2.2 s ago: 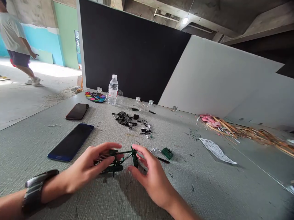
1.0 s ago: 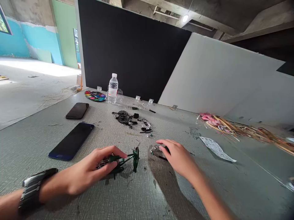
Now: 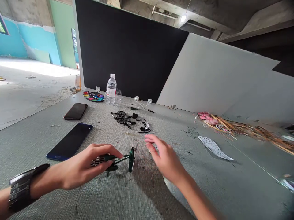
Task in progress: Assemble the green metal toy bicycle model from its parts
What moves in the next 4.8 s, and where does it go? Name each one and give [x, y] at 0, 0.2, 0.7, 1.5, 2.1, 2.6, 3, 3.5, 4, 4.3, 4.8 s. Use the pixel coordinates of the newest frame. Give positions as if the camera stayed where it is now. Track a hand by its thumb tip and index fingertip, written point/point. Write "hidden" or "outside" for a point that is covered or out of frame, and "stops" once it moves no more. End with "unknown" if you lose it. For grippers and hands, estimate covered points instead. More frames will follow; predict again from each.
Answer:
green toy bicycle frame: [116, 161] [115, 161] [116, 171] [116, 168] stops
left hand: [113, 161]/[120, 158] [112, 161]/[121, 158] [113, 174]/[125, 171] [114, 173]/[126, 169] [113, 172]/[126, 171] [114, 173]/[126, 172] [115, 172]/[126, 172] [114, 171]/[126, 170] stops
right hand: [149, 143]/[145, 137] [154, 135]/[148, 132] [145, 137]/[142, 139] [139, 159]/[136, 160] [135, 160]/[134, 160] [137, 159]/[133, 153] [137, 163]/[131, 160] [137, 159]/[135, 153] [136, 164]/[139, 163] [136, 161]/[137, 160] [142, 153]/[138, 154]

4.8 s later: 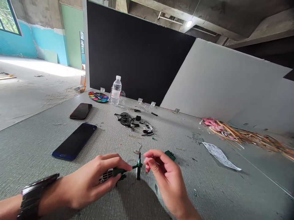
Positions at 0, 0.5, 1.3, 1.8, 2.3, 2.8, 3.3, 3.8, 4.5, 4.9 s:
right hand: [148, 158]/[144, 158] [146, 158]/[142, 157] [144, 166]/[137, 163] [151, 161]/[134, 161] [140, 164]/[132, 156] [139, 164]/[131, 157] [138, 165]/[134, 158] [156, 153]/[149, 145] [173, 148]/[169, 150] [172, 154]/[171, 152]

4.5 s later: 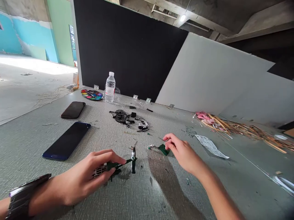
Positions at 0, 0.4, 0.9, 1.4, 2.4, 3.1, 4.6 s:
green toy bicycle frame: [115, 166] [116, 167] [116, 178] [119, 195] [113, 168] [108, 150] [109, 152]
small silver bicycle headlight: [133, 155] [134, 156] [136, 169] [142, 190] [132, 159] [123, 142] [125, 144]
thin silver bicycle part: [152, 147] [152, 147] [152, 147] [152, 147] [152, 147] [150, 150] [152, 158]
left hand: [114, 169]/[124, 165] [114, 171]/[124, 165] [109, 181]/[124, 181] [111, 210]/[133, 205] [109, 171]/[124, 170] [107, 150]/[115, 149] [106, 156]/[114, 151]
right hand: [166, 142]/[162, 143] [165, 147]/[165, 145] [149, 152]/[146, 154] [147, 149]/[143, 150] [158, 144]/[152, 143] [155, 151]/[153, 150] [166, 147]/[163, 143]

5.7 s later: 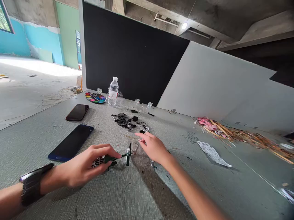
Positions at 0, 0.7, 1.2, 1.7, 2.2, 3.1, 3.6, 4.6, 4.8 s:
right hand: [141, 140]/[135, 135] [136, 137]/[130, 135] [134, 136]/[129, 137] [139, 146]/[131, 146] [141, 147]/[136, 152] [139, 148]/[132, 147] [139, 148]/[132, 146] [142, 143]/[136, 144] [145, 141]/[138, 141]

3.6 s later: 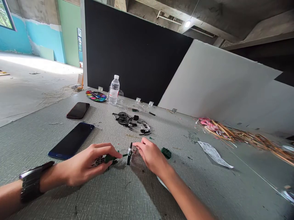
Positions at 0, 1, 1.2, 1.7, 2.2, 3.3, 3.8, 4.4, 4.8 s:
green toy bicycle frame: [111, 158] [112, 158] [112, 158] [114, 157] [115, 160] [115, 160] [115, 160] [117, 163] [117, 163]
small black screwdriver: hidden hidden [155, 147] [149, 163] [148, 159] [151, 159] hidden hidden hidden
left hand: [108, 161]/[119, 161] [110, 161]/[121, 160] [110, 161]/[121, 159] [114, 160]/[123, 158] [116, 163]/[125, 161] [115, 162]/[124, 160] [116, 163]/[125, 161] [116, 165]/[127, 161] [116, 166]/[127, 163]
right hand: [140, 147]/[132, 145] [143, 143]/[136, 143] [146, 140]/[138, 140] [141, 155]/[133, 153] [139, 152]/[132, 150] [140, 149]/[135, 147] [138, 147]/[135, 145] [141, 149]/[136, 146] [141, 150]/[136, 148]

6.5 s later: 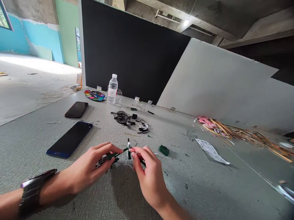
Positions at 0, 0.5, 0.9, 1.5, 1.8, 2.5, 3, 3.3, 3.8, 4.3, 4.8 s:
small black screwdriver: [142, 162] [137, 167] [142, 163] [149, 158] [149, 157] [149, 156] [141, 162] [141, 161] [139, 164] [142, 164] hidden
right hand: [134, 153]/[129, 153] [127, 161]/[121, 161] [140, 149]/[134, 148] [136, 148]/[130, 148] [136, 147]/[129, 147] [139, 148]/[133, 145] [135, 155]/[129, 153] [135, 154]/[130, 153] [133, 153]/[130, 154] [133, 153]/[129, 143] [112, 202]/[113, 193]

